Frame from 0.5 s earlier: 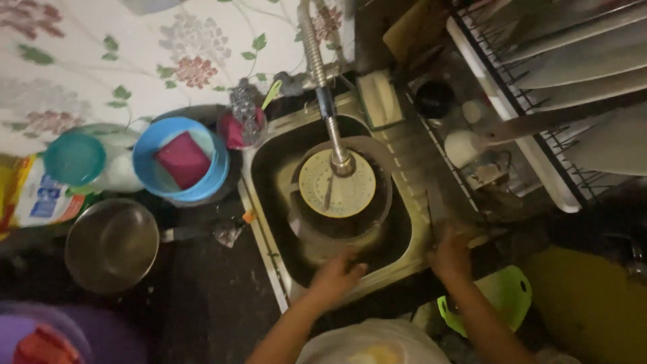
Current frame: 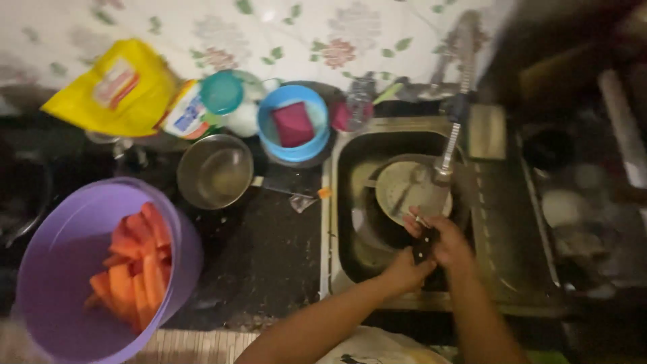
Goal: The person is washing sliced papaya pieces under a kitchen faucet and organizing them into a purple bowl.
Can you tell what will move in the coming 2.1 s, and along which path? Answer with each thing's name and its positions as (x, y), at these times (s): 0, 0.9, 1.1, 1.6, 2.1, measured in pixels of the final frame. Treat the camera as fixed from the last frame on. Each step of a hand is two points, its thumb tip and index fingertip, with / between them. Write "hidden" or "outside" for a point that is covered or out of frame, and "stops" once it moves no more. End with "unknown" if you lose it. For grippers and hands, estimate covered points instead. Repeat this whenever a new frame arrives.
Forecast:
black-handled kitchen knife: (423, 233) (364, 244) (358, 265) (349, 276) (363, 275)
left hand: (435, 264)/(426, 263) (344, 299)/(337, 287) (331, 318)/(316, 311) (314, 340)/(305, 328) (326, 337)/(320, 335)
right hand: (421, 219)/(421, 215) (460, 140)/(457, 144) (453, 124)/(459, 121) (461, 104)/(455, 93) (410, 268)/(410, 265)

